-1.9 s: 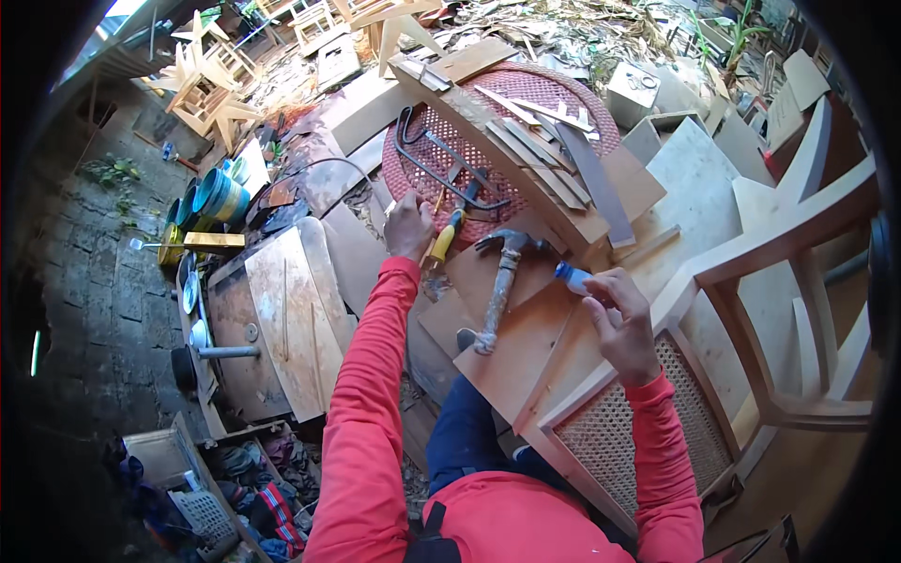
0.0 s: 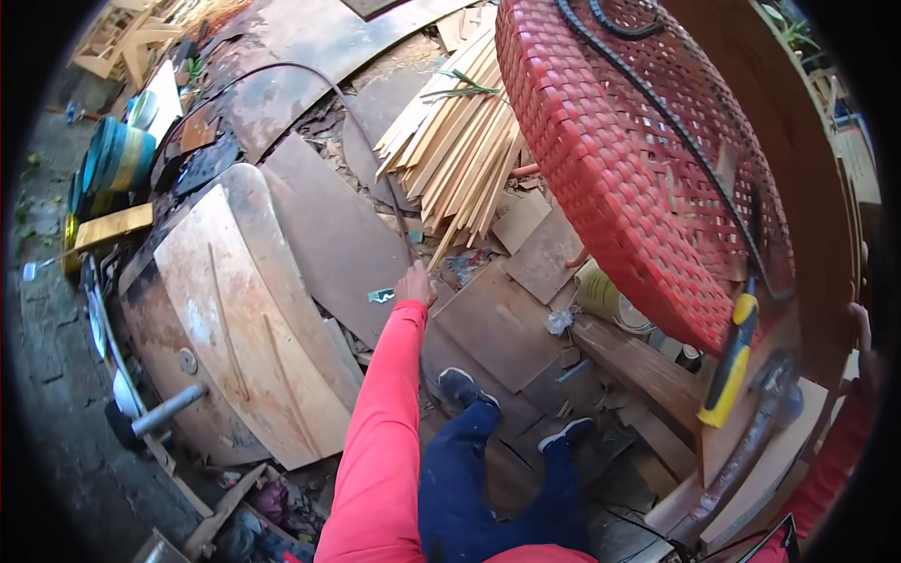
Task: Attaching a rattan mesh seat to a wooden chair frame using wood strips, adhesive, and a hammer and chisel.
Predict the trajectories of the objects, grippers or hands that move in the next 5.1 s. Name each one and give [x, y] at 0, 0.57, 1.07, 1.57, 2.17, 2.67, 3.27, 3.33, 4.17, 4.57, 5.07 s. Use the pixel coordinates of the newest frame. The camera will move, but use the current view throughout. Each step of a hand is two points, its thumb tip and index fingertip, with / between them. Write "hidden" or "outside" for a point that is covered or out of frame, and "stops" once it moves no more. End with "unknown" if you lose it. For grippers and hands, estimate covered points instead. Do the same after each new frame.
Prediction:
thin wooden strip: [442, 246] [419, 290] [548, 371] [768, 511] [775, 471] [777, 466] [770, 466] [771, 466] [772, 468] [771, 467] [765, 466]
left hand: [434, 281]/[422, 274] [421, 382]/[423, 381] outside/[504, 546] [745, 512]/[756, 508] [774, 452]/[795, 437] [772, 438]/[779, 413] [764, 437]/[776, 410] [766, 434]/[781, 406] [771, 436]/[786, 411] [769, 435]/[780, 409] [776, 435]/[789, 408]

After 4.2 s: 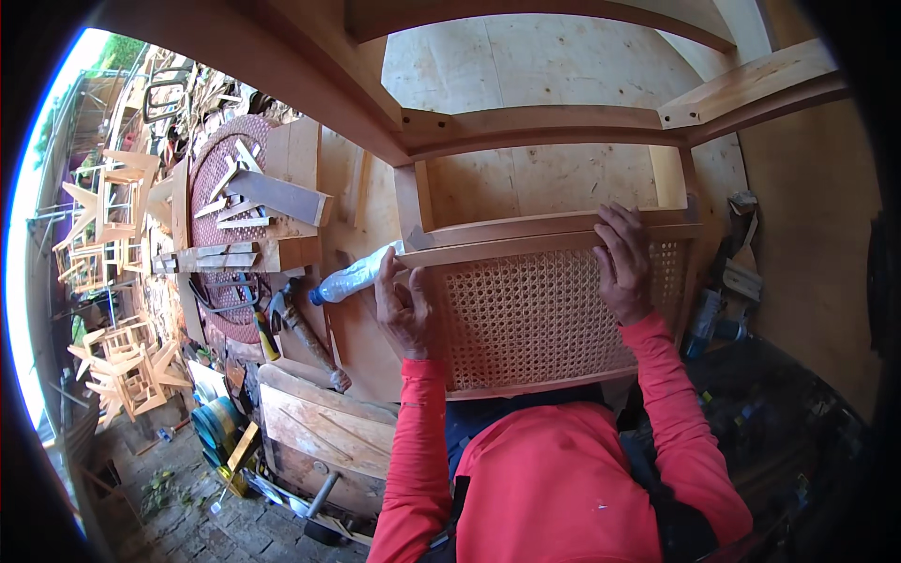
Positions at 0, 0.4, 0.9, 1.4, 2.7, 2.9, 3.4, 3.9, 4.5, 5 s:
short yellow pencil: hidden hidden hidden hidden hidden hidden hidden hidden [374, 262] [405, 251]
left hand: [415, 270]/[389, 250] [413, 272]/[387, 254] [394, 277]/[373, 256] [399, 273]/[374, 254] [406, 274]/[389, 250] [405, 268]/[394, 248] [404, 267]/[393, 249] [383, 282]/[380, 267] [373, 273]/[374, 254] [397, 253]/[389, 256]
right hand: [603, 244]/[599, 225] [601, 245]/[598, 225] [580, 250]/[586, 229] unknown

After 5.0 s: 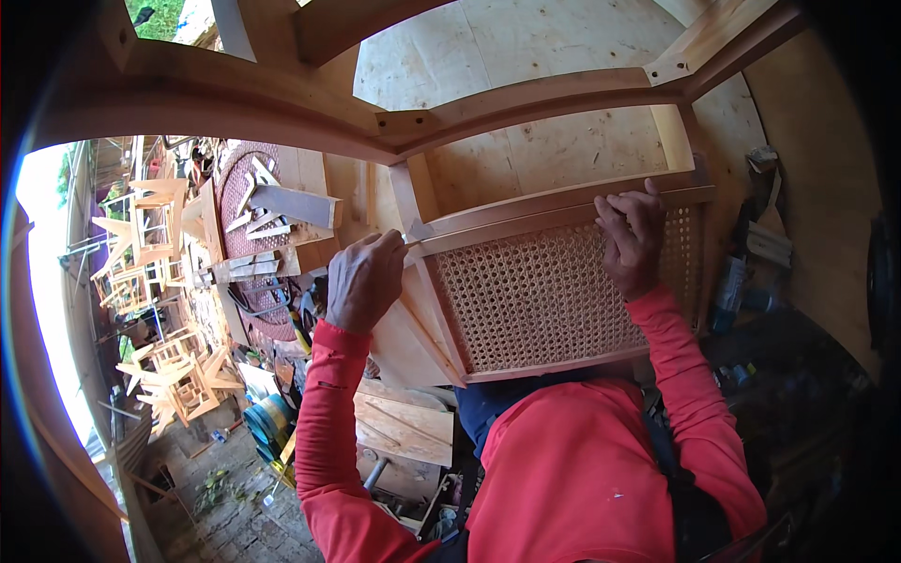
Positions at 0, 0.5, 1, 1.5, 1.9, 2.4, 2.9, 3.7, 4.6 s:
thin wooden strip: [558, 218] [556, 218] [560, 216] [560, 218] [559, 217] [560, 216] [566, 217] [511, 224] [647, 200]
short yellow pencil: [410, 243] [409, 237] [392, 235] [399, 254] [402, 255] [393, 244] [506, 215] [690, 182] hidden
left hand: [402, 246]/[395, 250] [394, 236]/[392, 234] [375, 235]/[374, 231] [418, 263]/[402, 242] [413, 259]/[404, 240] [377, 255]/[377, 248] [373, 251]/[375, 243] [685, 183]/[684, 176] [672, 177]/[669, 174]
right hand: [610, 219]/[599, 198] [609, 219]/[599, 199] [609, 219]/[598, 200] [606, 218]/[601, 199] [607, 217]/[601, 197] [609, 218]/[598, 199] [603, 219]/[599, 205] [565, 213]/[571, 190] [566, 228]/[565, 200]

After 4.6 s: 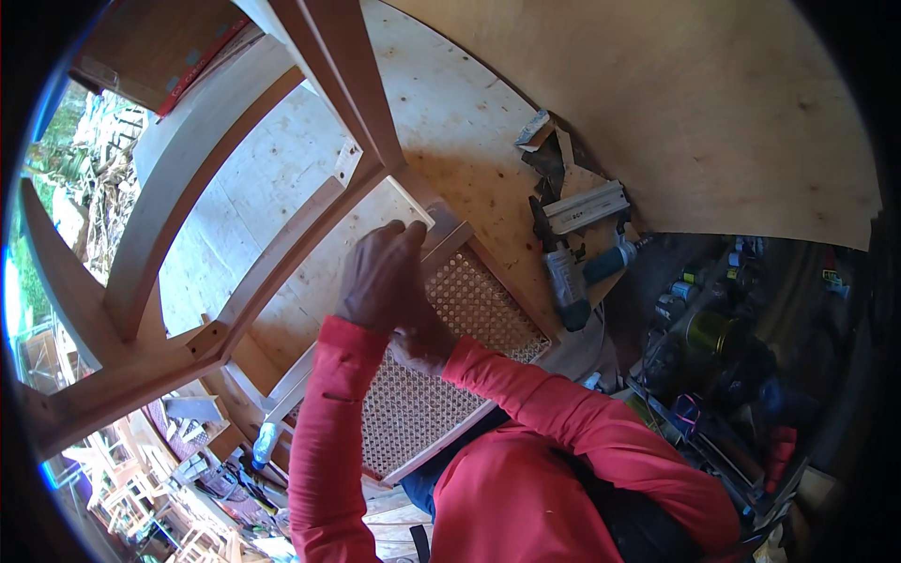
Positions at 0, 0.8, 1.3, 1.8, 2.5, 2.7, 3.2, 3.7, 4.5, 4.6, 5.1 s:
thin wooden strip: [429, 262] [342, 320] [359, 350] [453, 427] [442, 417] [444, 412] [445, 411] [440, 396] stops
left hand: [413, 246]/[408, 245] [352, 520]/[346, 512] [427, 472]/[427, 466] [412, 465]/[421, 459] [394, 471]/[392, 472] [368, 471]/[357, 467] [366, 459]/[366, 456] [356, 457]/[358, 456] [352, 462]/[354, 464] stops
right hand: [370, 335]/[356, 313] [384, 292]/[363, 291] [413, 327]/[395, 327] [495, 391]/[479, 394] [475, 389]/[461, 391] [469, 386]/[457, 389] [473, 395]/[461, 392] [464, 396]/[454, 389] stops

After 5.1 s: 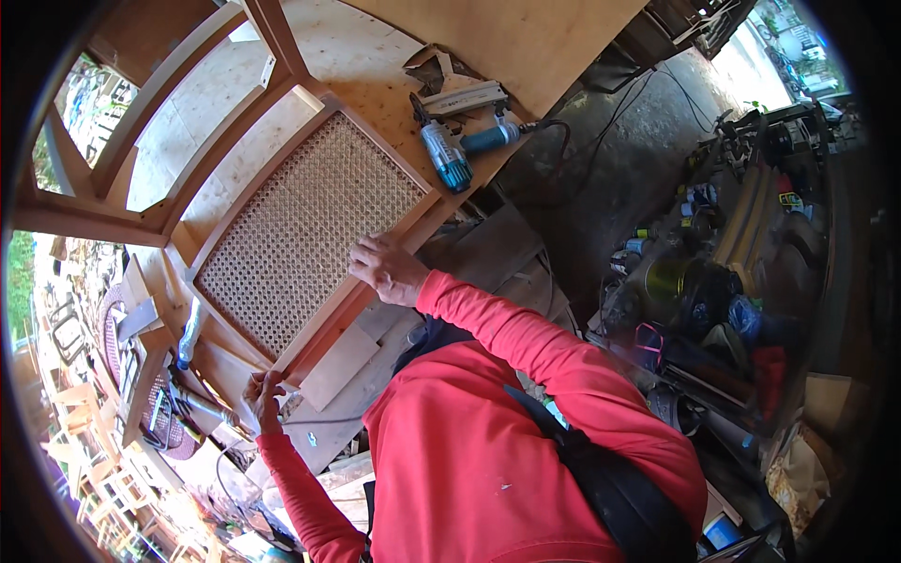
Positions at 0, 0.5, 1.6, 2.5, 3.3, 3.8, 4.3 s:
short yellow pencil: [265, 380] [268, 370] [307, 401] hidden hidden [319, 396] [307, 381]
left hand: [270, 372]/[273, 378] [280, 363]/[287, 364] [317, 404]/[314, 396] [283, 373]/[290, 368] [281, 371]/[288, 365] [311, 389]/[303, 387] [297, 378]/[299, 379]
right hand: [363, 283]/[355, 269] [377, 261]/[366, 259] [384, 249]/[371, 249] [377, 250]/[368, 250] [371, 249]/[369, 245] stops

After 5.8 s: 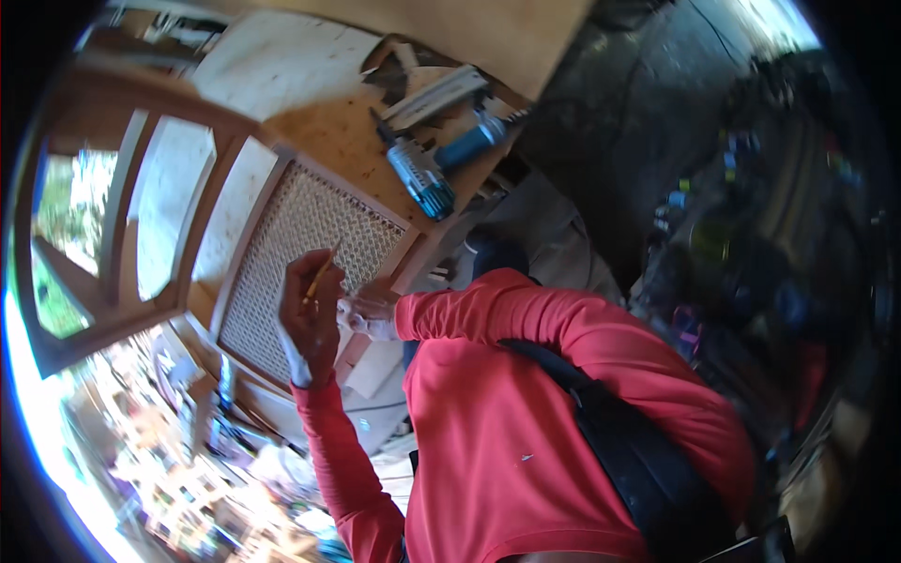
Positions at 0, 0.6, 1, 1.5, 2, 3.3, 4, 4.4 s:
thin wooden strip: [391, 265] [338, 334] [389, 242] [398, 235] [400, 233] [312, 339] [323, 249] [321, 219]
short yellow pencil: [321, 273] [375, 217] [380, 220] hidden hidden hidden hidden hidden
left hand: [330, 274]/[325, 255] [396, 243]/[389, 224] [403, 246]/[393, 230] [400, 260]/[397, 247] [413, 252]/[410, 240] [245, 444]/[238, 437] [338, 281]/[329, 275] [344, 251]/[330, 249]
right hand: [345, 326]/[350, 319] [348, 316]/[349, 315] [341, 318]/[333, 308] [349, 322]/[338, 312] [355, 323]/[346, 315] [338, 336]/[327, 326] [358, 272]/[351, 248] [370, 249]/[361, 222]

